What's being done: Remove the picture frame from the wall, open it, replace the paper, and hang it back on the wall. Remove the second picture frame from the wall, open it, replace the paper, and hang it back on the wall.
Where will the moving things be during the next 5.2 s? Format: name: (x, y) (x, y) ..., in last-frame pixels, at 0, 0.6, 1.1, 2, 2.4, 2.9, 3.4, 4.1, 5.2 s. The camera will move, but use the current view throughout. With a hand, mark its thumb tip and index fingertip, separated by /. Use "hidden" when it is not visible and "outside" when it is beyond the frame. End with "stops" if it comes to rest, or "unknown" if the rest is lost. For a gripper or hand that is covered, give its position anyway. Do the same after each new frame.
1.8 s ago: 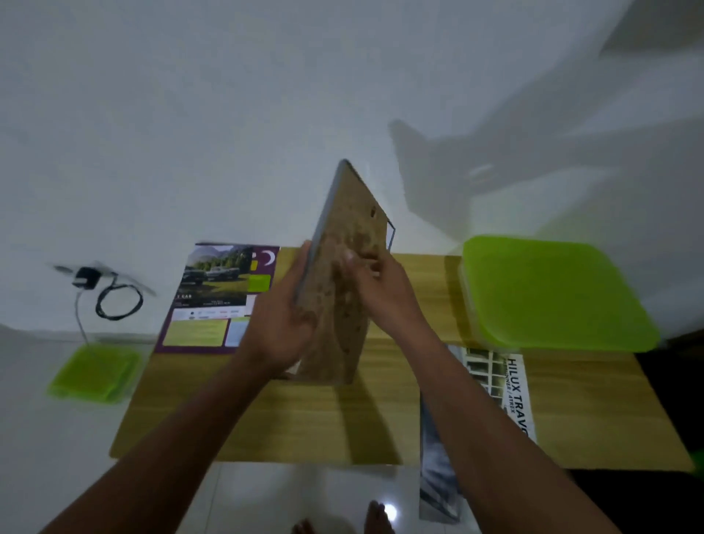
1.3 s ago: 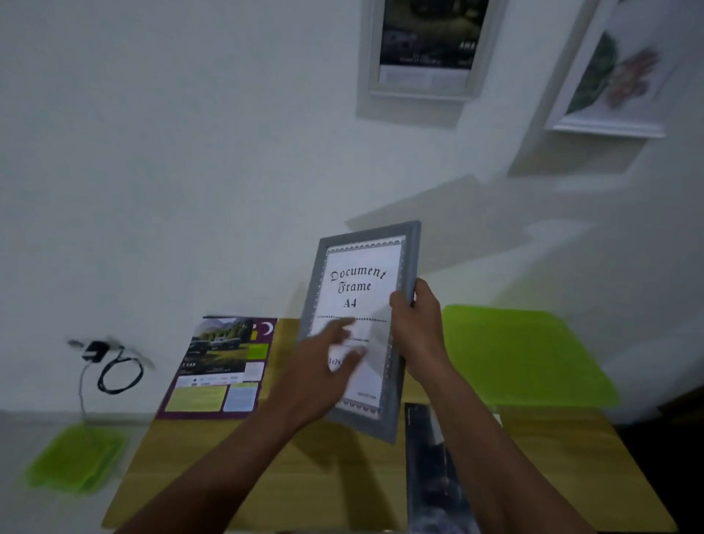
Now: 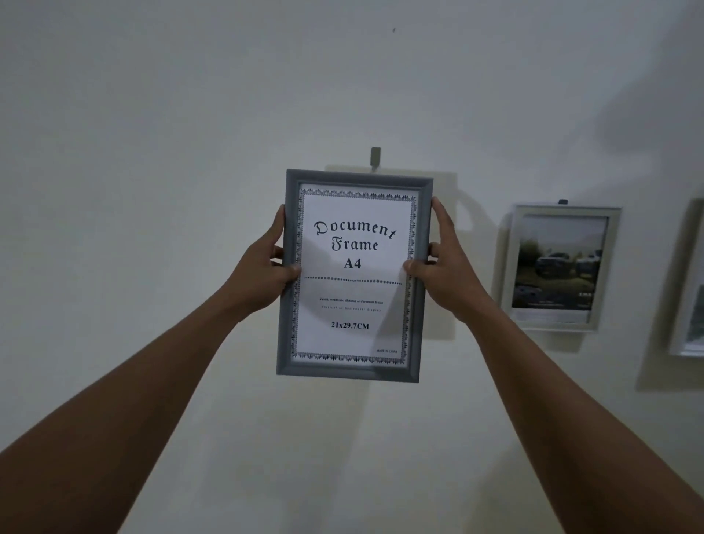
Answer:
dark gray A4 document frame: (354, 275) (364, 246) (368, 251) stops
small silver picture frame: (559, 269) (559, 269) (559, 269) (559, 269) (559, 269) (559, 269) (559, 269) (549, 267) (551, 285)
truck flyer with pale sky: (558, 269) (558, 269) (558, 269) (558, 269) (558, 269) (558, 269) (558, 269) (549, 267) (551, 285)
left hand: (300, 264)/(285, 201) (316, 239)/(300, 185) (319, 244)/(301, 191) (320, 245)/(301, 195) (323, 248)/(300, 197) (321, 245)/(300, 196) (333, 231)/(319, 205) (523, 274)/(502, 252) (527, 298)/(525, 253)
right hand: (405, 262)/(433, 198) (408, 236)/(437, 179) (413, 241)/(442, 187) (417, 241)/(441, 198) (418, 241)/(442, 203) (422, 238)/(443, 204) (437, 239)/(454, 214) (606, 283)/(622, 264) (618, 307)/(641, 257)

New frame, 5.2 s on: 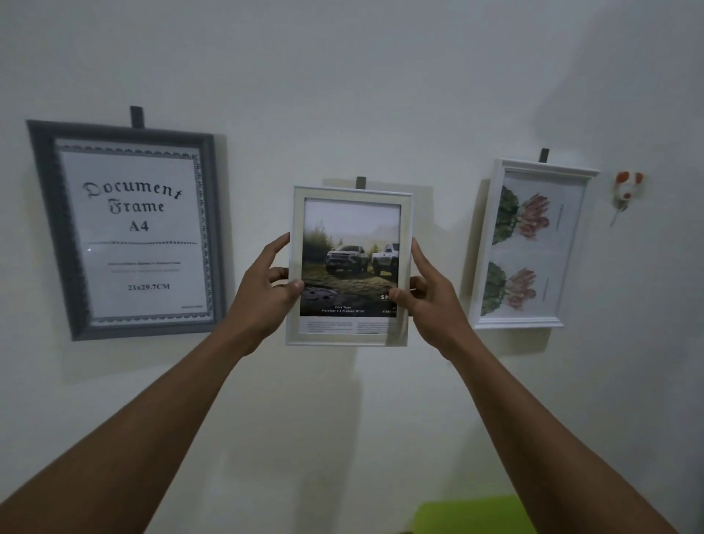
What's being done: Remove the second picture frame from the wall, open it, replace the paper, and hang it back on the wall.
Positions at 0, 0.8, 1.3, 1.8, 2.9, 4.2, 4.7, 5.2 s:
small silver picture frame: (350, 266) outside outside outside outside outside stops
truck flyer with pale sky: (350, 266) outside outside hidden hidden hidden hidden hidden
left hand: (301, 282)/(296, 233) outside/(223, 521) outside outside outside outside outside outside
right hand: (392, 287)/(414, 235) outside outside outside outside outside outside outside

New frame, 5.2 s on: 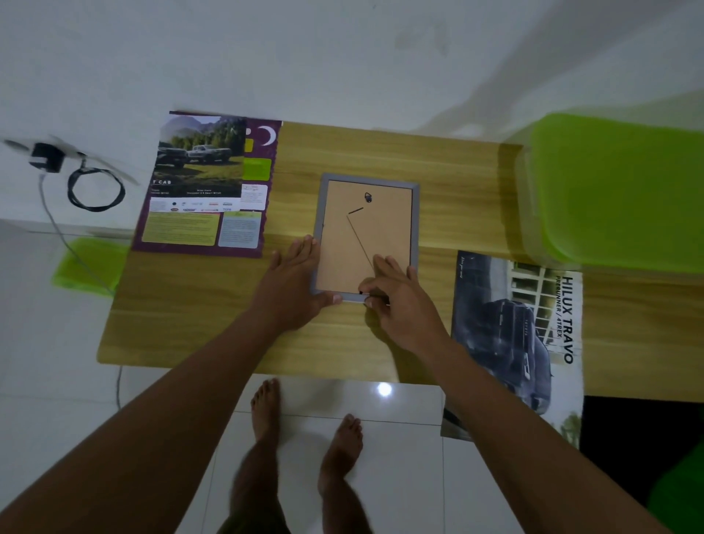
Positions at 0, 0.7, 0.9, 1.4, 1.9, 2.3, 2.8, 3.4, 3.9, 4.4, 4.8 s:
brown backing board: (365, 239) (366, 239) (365, 239) (362, 239) (362, 239) (362, 239) (364, 229) (457, 190) (464, 187) (472, 183) (472, 183)
left hand: (341, 293)/(314, 235) (341, 293)/(314, 234) (341, 293)/(314, 234) (344, 294)/(312, 236) (341, 289)/(311, 234) (341, 290)/(310, 234) (338, 293)/(311, 234) (342, 293)/(315, 234) (344, 291)/(317, 232) (342, 267)/(318, 225) (344, 273)/(318, 226)
right hand: (372, 297)/(357, 289) (372, 298)/(356, 291) (371, 297)/(357, 291) (352, 226)/(352, 219) (325, 216)/(321, 218) (342, 221)/(355, 203) (359, 222)/(378, 213) (441, 178)/(472, 168) (456, 185)/(471, 177) (375, 234)/(413, 208) (366, 242)/(409, 216)

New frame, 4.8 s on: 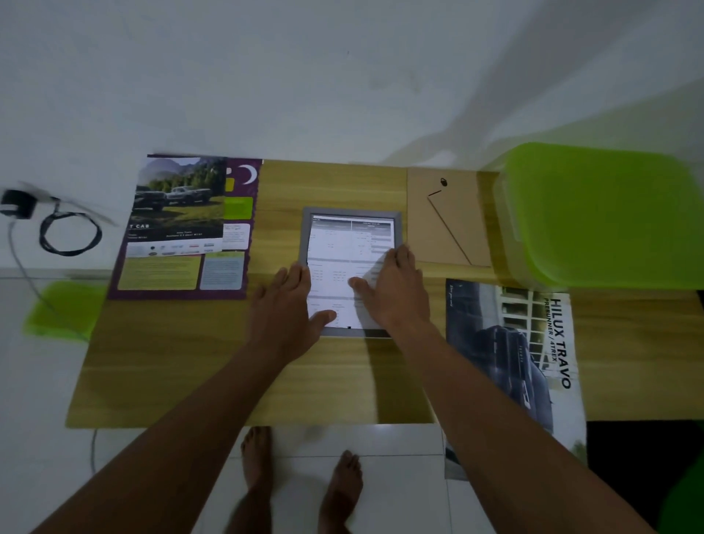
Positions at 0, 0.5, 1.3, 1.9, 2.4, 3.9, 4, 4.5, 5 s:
truck flyer with pale sky: (350, 272) (341, 266) (347, 230) (373, 233) (462, 334) (499, 350) stops
left hand: (333, 310)/(303, 263) (333, 305)/(302, 261) (328, 256)/(326, 236) (319, 222)/(265, 162) (413, 335)/(411, 271) (455, 324)/(429, 285) (412, 313)/(384, 273) (155, 251)/(146, 237) (151, 245)/(137, 227)
right hand: (353, 277)/(394, 247) (348, 270)/(378, 238) (372, 207)/(372, 219) (456, 188)/(440, 194) (505, 327)/(519, 288) (488, 324)/(487, 294) (448, 306)/(448, 282) (208, 236)/(226, 228) (189, 232)/(212, 228)

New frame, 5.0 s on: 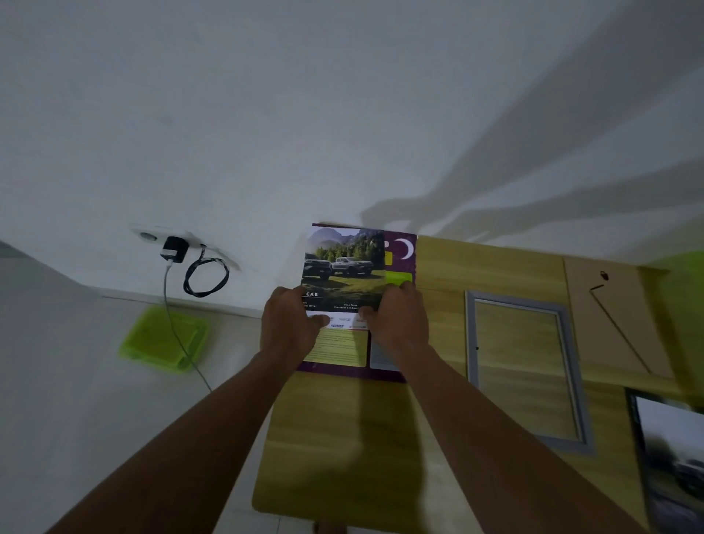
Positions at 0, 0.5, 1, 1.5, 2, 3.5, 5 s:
brown backing board: (617, 316) (617, 316) (617, 316) (617, 316) (617, 316) (617, 316) (558, 342)
truck flyer with mountains: (342, 277) (348, 268) (369, 275) (489, 319) (543, 366) (524, 364) (495, 365)
left hand: (330, 318)/(315, 298) (317, 302)/(310, 280) (333, 284)/(338, 272) (440, 303)/(419, 265) (496, 363)/(506, 336) (504, 405)/(479, 354) (503, 438)/(472, 350)
right hand: (361, 306)/(379, 303) (360, 308)/(380, 296) (380, 236)/(368, 269) (528, 311)/(519, 293) (570, 365)/(570, 335) (531, 366)/(538, 333) (562, 340)/(578, 333)

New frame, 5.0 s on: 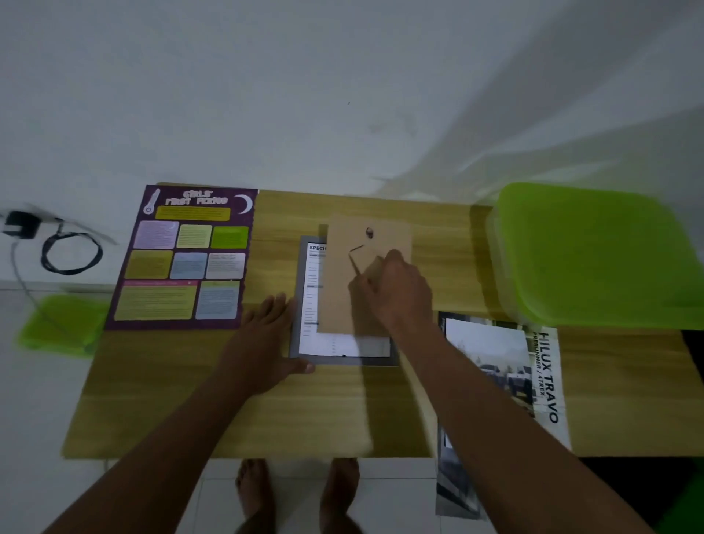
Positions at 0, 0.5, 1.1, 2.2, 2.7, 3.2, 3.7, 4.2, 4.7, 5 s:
brown backing board: (366, 275) (344, 300) stops
left hand: (315, 365)/(293, 291) (316, 362)/(293, 292) (315, 343)/(293, 292) (314, 354)/(292, 292) (314, 353)/(292, 291) (313, 355)/(294, 293) (312, 356)/(294, 293) (312, 357)/(294, 293) (314, 358)/(296, 294) (313, 320)/(293, 287)
right hand: (364, 272)/(384, 265) (337, 300)/(365, 285) (336, 304)/(352, 281) (305, 282)/(350, 262) (317, 282)/(347, 269) (343, 348)/(352, 312) (344, 353)/(351, 310) (344, 345)/(357, 301) (346, 340)/(355, 305) (378, 325)/(389, 309)

